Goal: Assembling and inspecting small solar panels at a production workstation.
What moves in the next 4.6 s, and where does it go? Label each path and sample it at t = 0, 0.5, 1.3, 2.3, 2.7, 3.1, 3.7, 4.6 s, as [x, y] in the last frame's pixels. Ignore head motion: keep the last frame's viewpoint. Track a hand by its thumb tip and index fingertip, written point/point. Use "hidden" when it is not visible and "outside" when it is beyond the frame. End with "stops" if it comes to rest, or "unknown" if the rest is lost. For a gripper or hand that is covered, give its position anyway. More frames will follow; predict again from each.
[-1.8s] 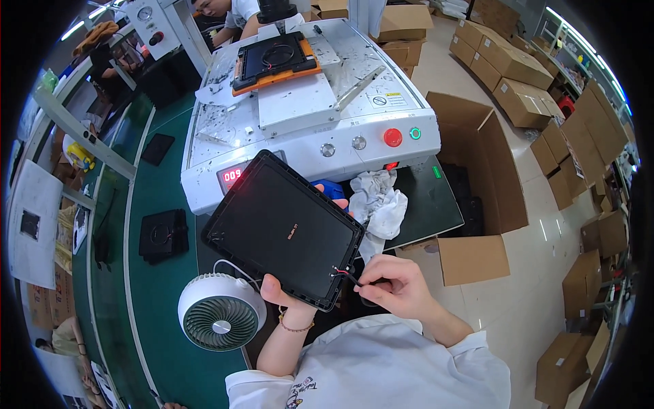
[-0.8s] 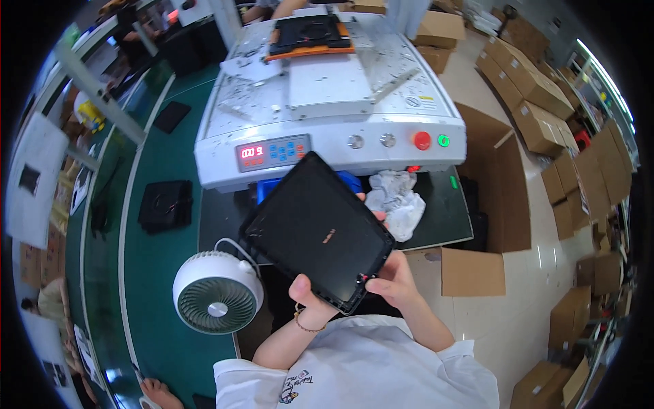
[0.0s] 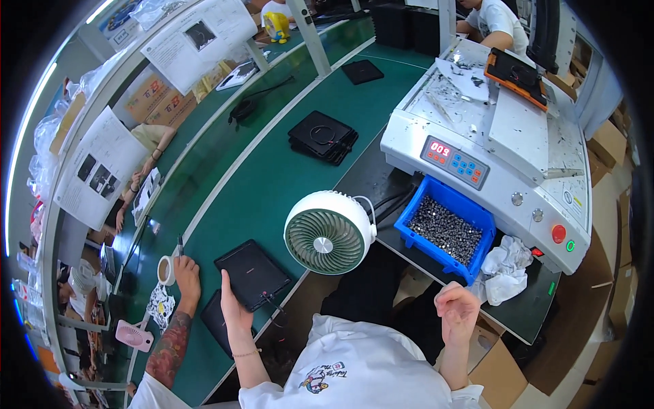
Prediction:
black solar panel with cable: [252, 274] [257, 267] [207, 341] hidden hidden hidden hidden hidden
left hand: [217, 271]/[233, 264] [264, 262]/[253, 264] [202, 327]/[201, 336] [486, 336]/[524, 318] [484, 325]/[511, 317] [477, 323]/[506, 319] [480, 325]/[510, 322] [498, 324]/[523, 322]
right hand: [449, 313]/[438, 300] [450, 314]/[438, 305] [422, 305]/[415, 298] [531, 335]/[534, 328] [528, 313]/[528, 319] [520, 316]/[526, 321] [520, 347]/[523, 337] [534, 349]/[531, 343]

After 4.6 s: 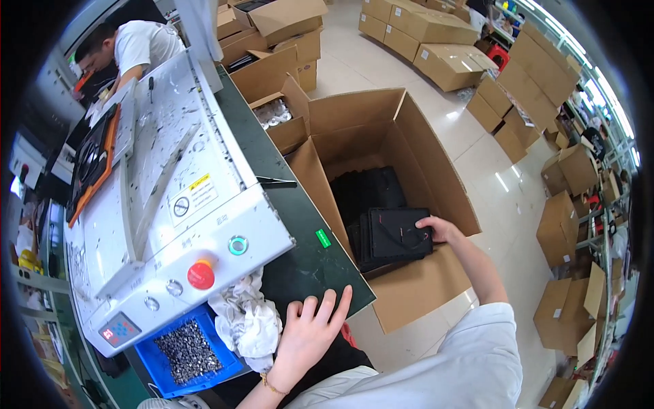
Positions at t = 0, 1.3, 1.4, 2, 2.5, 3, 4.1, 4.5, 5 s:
stack of black solar panels: [390, 239] [371, 303] [365, 309] [320, 313] [320, 308] stops
black solar panel with coiled cable: hidden hidden hidden hidden [345, 294] [259, 363] [148, 393] [160, 398] [160, 400]
left hand: [329, 318]/[346, 288] [279, 330]/[258, 307] [261, 348]/[238, 332] [247, 354]/[230, 354] [268, 325]/[263, 319] [232, 397]/[220, 357] [143, 408]/[132, 386] outside/[143, 387] outside/[142, 383]
right hand: [416, 225]/[408, 222] [434, 307]/[403, 292] [421, 308]/[392, 293] [386, 319]/[350, 310] [400, 313]/[397, 304] [335, 374]/[333, 363] [219, 348]/[204, 346] [203, 348]/[194, 345] outside

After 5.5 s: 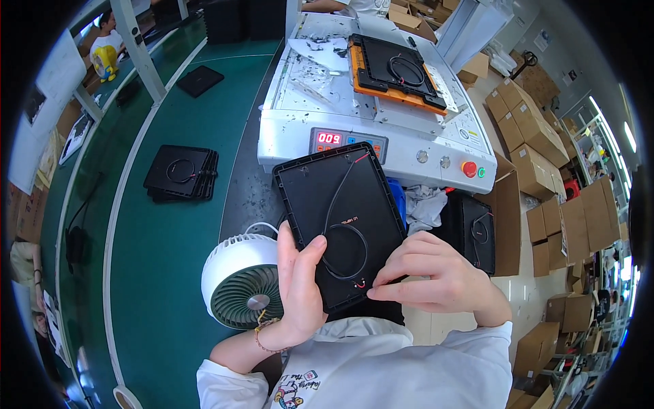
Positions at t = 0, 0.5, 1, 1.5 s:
black solar panel with coiled cable: [342, 225] [341, 220] [404, 182] [488, 188]
left hand: [308, 238]/[310, 208] [306, 236]/[315, 200] [337, 187]/[330, 161] [420, 82]/[359, 43]
right hand: [392, 299]/[377, 292] [381, 259]/[395, 179] [405, 255]/[436, 149] [477, 231]/[512, 171]

